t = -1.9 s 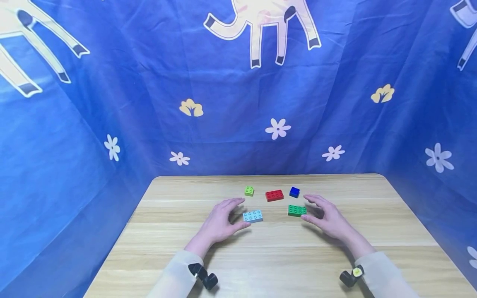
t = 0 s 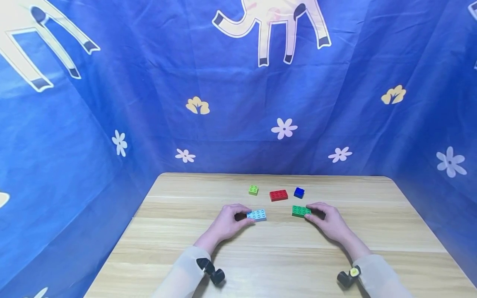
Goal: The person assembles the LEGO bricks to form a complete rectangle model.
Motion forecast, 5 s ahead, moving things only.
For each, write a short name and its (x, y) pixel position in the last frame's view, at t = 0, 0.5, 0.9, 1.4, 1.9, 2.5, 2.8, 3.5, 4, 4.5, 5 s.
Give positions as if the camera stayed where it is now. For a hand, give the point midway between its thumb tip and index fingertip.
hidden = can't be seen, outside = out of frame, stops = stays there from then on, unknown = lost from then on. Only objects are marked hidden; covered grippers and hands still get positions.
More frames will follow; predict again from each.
light blue 2x4 LEGO brick: (257, 215) (257, 216) (258, 215) (260, 216) (261, 216) (264, 216) (265, 216) (267, 216) stops
dark green 2x4 LEGO brick: (301, 212) (301, 212) (301, 214) (299, 215) (296, 216) (293, 216) (291, 216) (289, 216) stops
left hand: (241, 218) (241, 217) (242, 217) (244, 217) (245, 217) (248, 217) (249, 217) (252, 216) stops
right hand: (294, 212) (294, 212) (294, 213) (292, 215) (287, 215) (285, 215) (283, 215) (281, 215) unknown

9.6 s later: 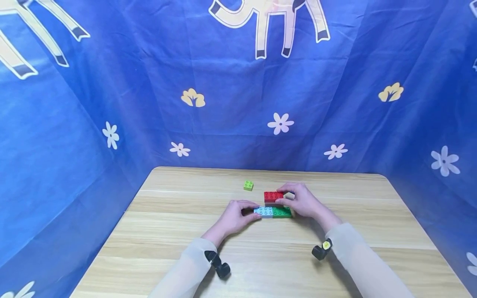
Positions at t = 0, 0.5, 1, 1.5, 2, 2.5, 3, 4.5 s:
red 2x4 LEGO brick: (274, 197) (273, 203) (273, 208) stops
right hand: (263, 197) (262, 204) (262, 209) stops

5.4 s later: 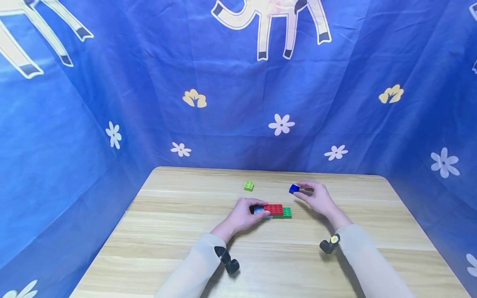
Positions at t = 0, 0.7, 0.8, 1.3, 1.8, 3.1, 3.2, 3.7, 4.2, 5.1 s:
dark blue 2x2 LEGO brick: (294, 190) (294, 189) (294, 189) (295, 190) (291, 198) (287, 209) stops
left hand: (257, 209) (257, 210) (257, 210) (257, 210) (257, 210) (257, 210) (257, 210) (257, 209) (256, 208) (238, 184)
right hand: (283, 190) (282, 190) (282, 190) (282, 192) (278, 200) (272, 210) stops

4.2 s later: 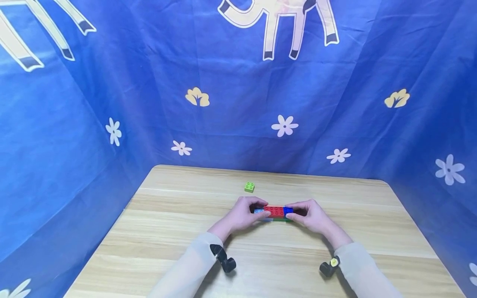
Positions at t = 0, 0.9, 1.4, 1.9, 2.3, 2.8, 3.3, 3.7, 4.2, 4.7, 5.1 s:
lime green 2x2 LEGO brick: (250, 187) (250, 187) (251, 189) (251, 191) (256, 195) (258, 204) (260, 209) stops
left hand: (257, 210) (239, 185) (239, 187) (240, 190) (246, 196) (248, 205) (250, 209) stops

